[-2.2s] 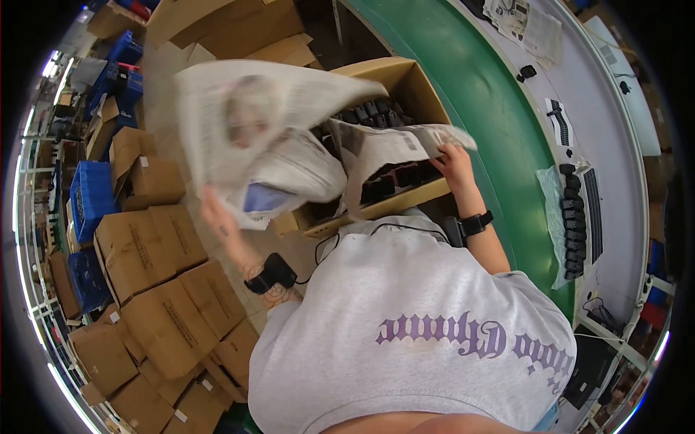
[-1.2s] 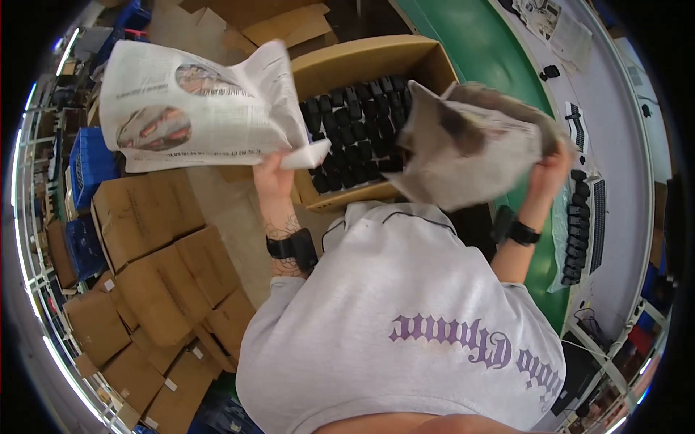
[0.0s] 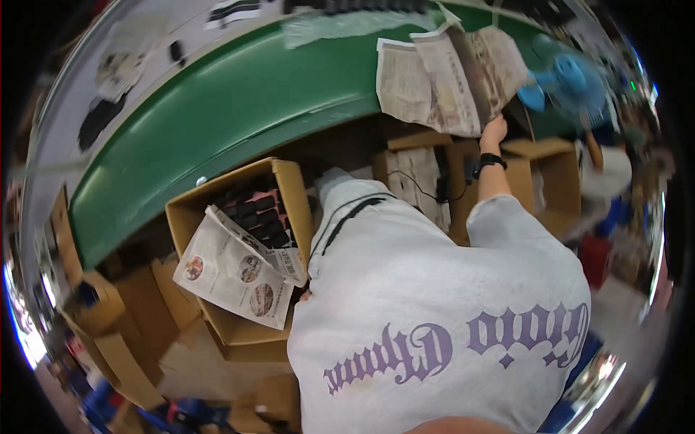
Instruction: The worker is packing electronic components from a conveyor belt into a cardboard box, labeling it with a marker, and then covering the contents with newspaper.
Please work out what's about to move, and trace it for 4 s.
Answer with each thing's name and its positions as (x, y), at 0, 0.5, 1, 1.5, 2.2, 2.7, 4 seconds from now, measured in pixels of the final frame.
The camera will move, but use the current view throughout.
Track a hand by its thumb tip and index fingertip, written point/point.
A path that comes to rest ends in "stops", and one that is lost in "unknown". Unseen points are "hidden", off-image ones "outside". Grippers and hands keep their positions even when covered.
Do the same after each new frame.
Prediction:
crumpled torn newspaper sheet: (451, 78) (439, 213) (419, 178) (441, 163) hidden hidden hidden
left hand: (291, 284)/(294, 279) (274, 298)/(277, 292) (280, 293)/(279, 286) (300, 298)/(294, 296) (319, 329)/(317, 327) (320, 331)/(313, 333) (293, 306)/(288, 312)
right hand: (497, 115)/(493, 119) (464, 210)/(450, 210) (426, 206)/(424, 210) (453, 121)/(453, 117) (449, 149)/(443, 149) (450, 128)/(444, 128) (413, 150)/(406, 146)

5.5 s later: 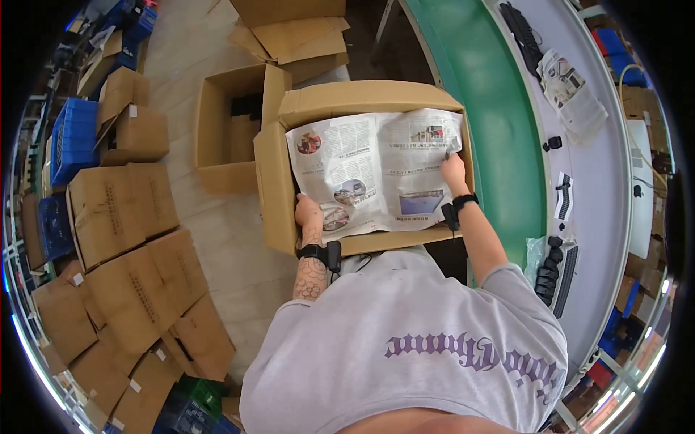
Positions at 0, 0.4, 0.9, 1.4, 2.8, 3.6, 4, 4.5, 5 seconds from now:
newspaper sheet with oval photos: (376, 171) (368, 171) (368, 173) (368, 174) (358, 176) (363, 174) (352, 178) (364, 177) (364, 175)
left hand: (309, 197)/(304, 198) (311, 195)/(298, 182) (347, 160)/(342, 142) (328, 156)/(316, 139) (315, 239)/(310, 239) (316, 240)/(310, 238) (319, 240)/(309, 237) (334, 238)/(319, 239) (327, 169)/(315, 153)
right hand: (446, 161)/(448, 160) (435, 167)/(440, 160) (398, 163)/(406, 140) (406, 148)/(416, 132) (426, 210)/(425, 204) (428, 210)/(429, 208) (437, 226)/(437, 225) (430, 226)/(431, 226) (393, 161)/(401, 145)

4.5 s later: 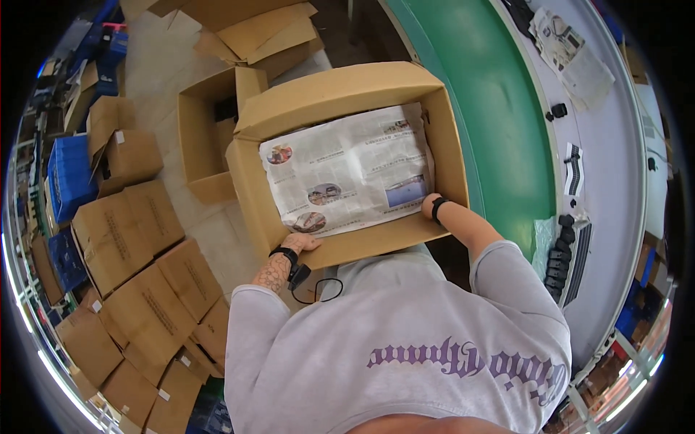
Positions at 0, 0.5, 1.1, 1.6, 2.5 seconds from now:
left hand: (324, 240)/(311, 241) (303, 172)/(288, 157) (296, 154)/(278, 140) (306, 197)/(304, 197) (407, 174)/(417, 160)
right hand: (426, 212)/(428, 211) (373, 151)/(379, 131) (379, 151)/(388, 131) (400, 185)/(402, 181) (475, 282)/(477, 272)

